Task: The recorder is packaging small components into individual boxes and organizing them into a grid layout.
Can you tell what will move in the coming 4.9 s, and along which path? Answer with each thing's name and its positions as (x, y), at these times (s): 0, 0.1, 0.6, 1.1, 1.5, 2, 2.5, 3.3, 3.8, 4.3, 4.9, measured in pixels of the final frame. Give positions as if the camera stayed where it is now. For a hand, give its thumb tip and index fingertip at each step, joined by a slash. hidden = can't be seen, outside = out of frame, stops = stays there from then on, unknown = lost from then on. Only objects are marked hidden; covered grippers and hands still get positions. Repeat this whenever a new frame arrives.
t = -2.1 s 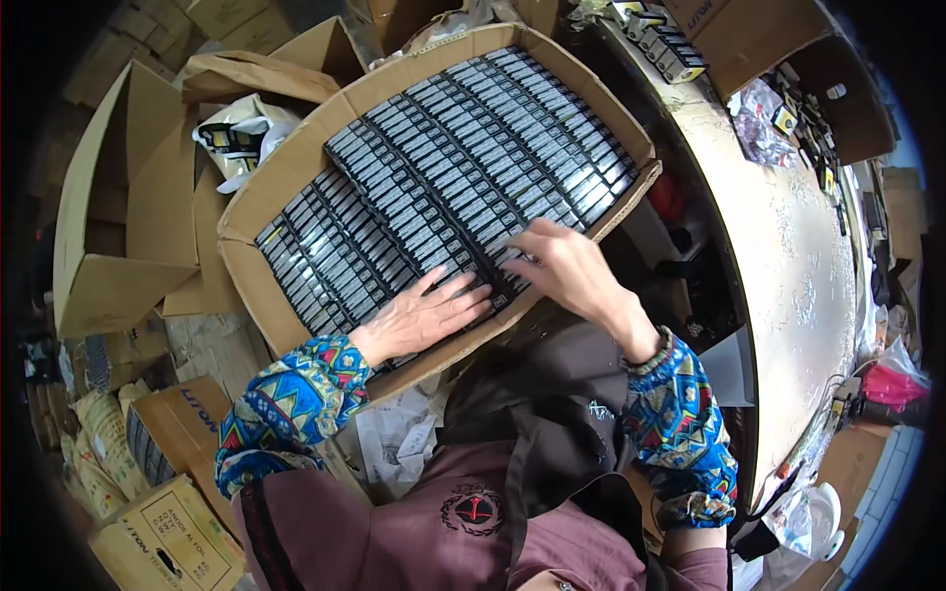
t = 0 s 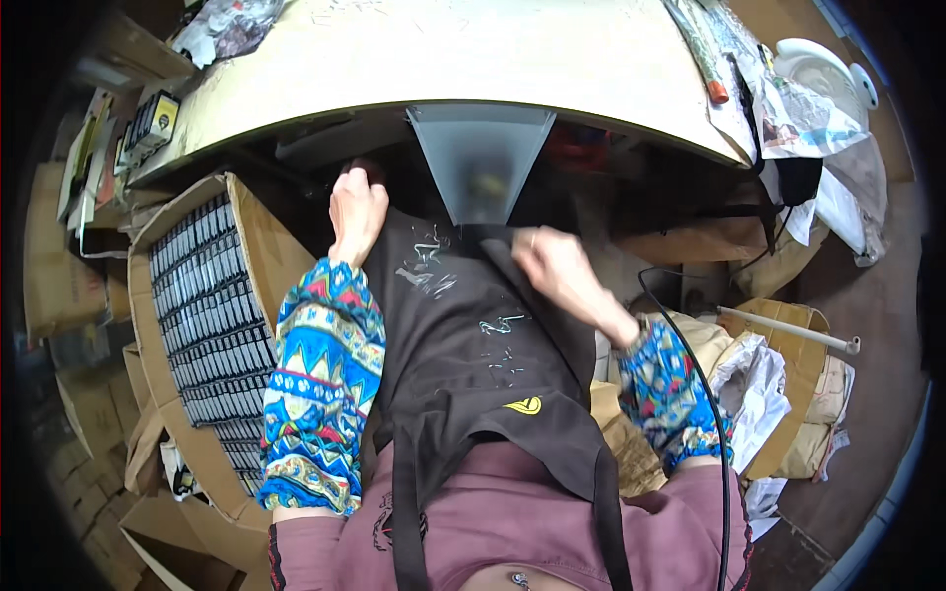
small bunch of silver paper clips: (429, 266) (429, 266) (458, 264) (483, 261) (504, 216) hidden hidden hidden hidden hidden hidden
left hand: (369, 183)/(363, 176) (376, 184)/(369, 182) (460, 286)/(455, 251) (479, 244)/(473, 245) (408, 128)/(417, 141) outside outside outside outside outside (261, 35)/(251, 27)
right hand: (521, 241)/(520, 232) (508, 304)/(510, 291) (476, 303)/(471, 277) (474, 301)/(469, 290) (511, 197)/(490, 171) outside outside outside outside outside outside

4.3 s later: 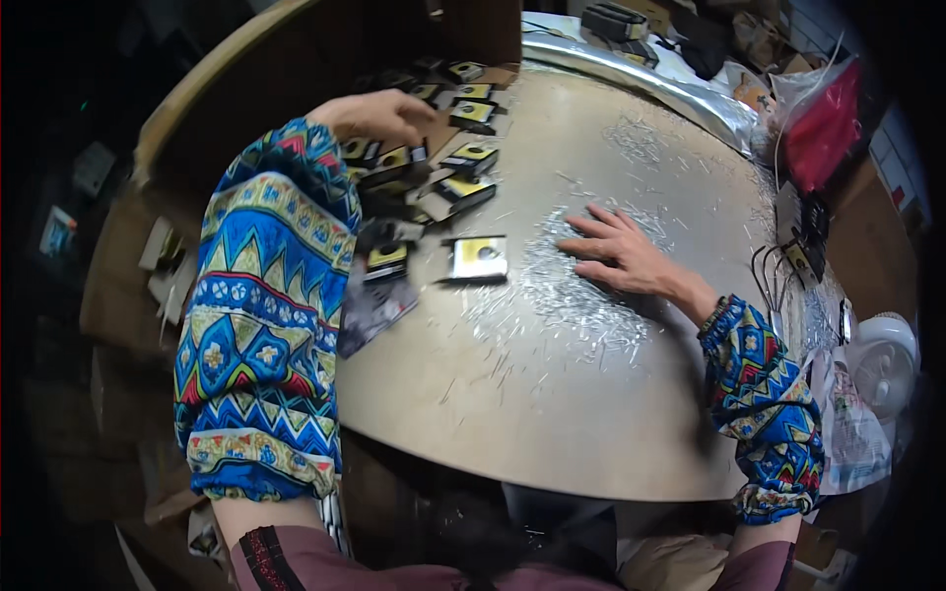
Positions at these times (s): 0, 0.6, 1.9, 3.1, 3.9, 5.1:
small black and yellow box: (476, 259) (476, 259) (521, 268) (502, 520) (521, 521) (502, 505)
bunch of open black and yellow boxes: (429, 174) (398, 174) stops
pile of silver paper clips: (588, 281) (577, 310) (635, 296) (591, 353) (588, 337) (588, 337)
left hand: (413, 150)/(433, 125) (379, 338)/(367, 319) (514, 308)/(499, 264) (507, 523)/(507, 509) (528, 538)/(516, 513) (514, 529)/(482, 495)
right hand: (578, 278)/(563, 251) (585, 358)/(577, 325) (607, 345)/(617, 318) (545, 433)/(550, 387) (548, 529)/(524, 514) (504, 540)/(504, 520)

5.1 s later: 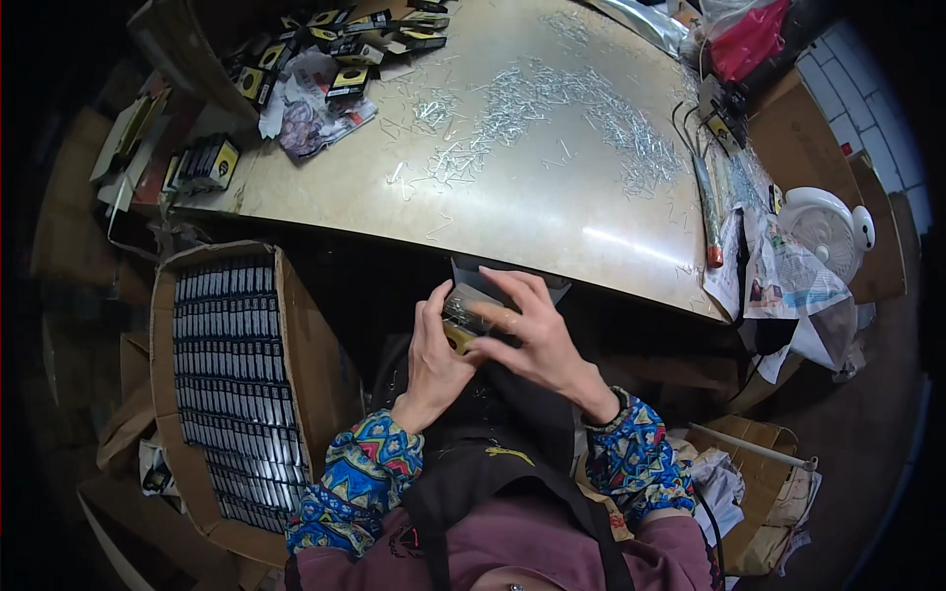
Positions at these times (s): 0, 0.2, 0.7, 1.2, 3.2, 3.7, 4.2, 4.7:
small black and yellow box: (463, 331) (468, 327) (460, 321) (458, 317) (467, 305) (573, 215) (499, 225) (475, 258)
left hand: (484, 340)/(449, 285) (487, 340)/(451, 282) (479, 332)/(444, 279) (473, 326)/(438, 270) (473, 320)/(454, 278) (497, 306)/(460, 238) (491, 274)/(457, 215) (497, 275)/(461, 215)
right hand: (480, 337)/(478, 301) (485, 312)/(487, 299) (476, 317)/(474, 294) (475, 322)/(470, 290) (477, 306)/(476, 289) (585, 243)/(586, 213) (512, 247)/(558, 182) (496, 270)/(502, 240)

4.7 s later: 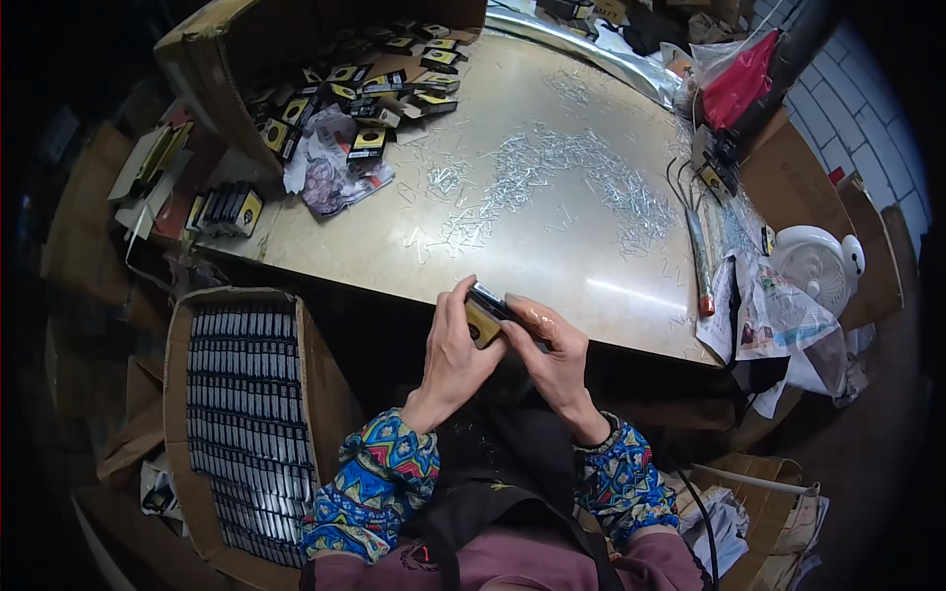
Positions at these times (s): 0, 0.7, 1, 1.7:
small black and yellow box: (485, 318) (526, 275) (430, 274) hidden
left hand: (504, 333)/(472, 278) (501, 305)/(474, 261) (410, 292)/(400, 268) (283, 121)/(284, 121)
right hand: (504, 328)/(509, 302) (547, 286)/(550, 261) (493, 299)/(515, 238) (487, 212)/(487, 190)

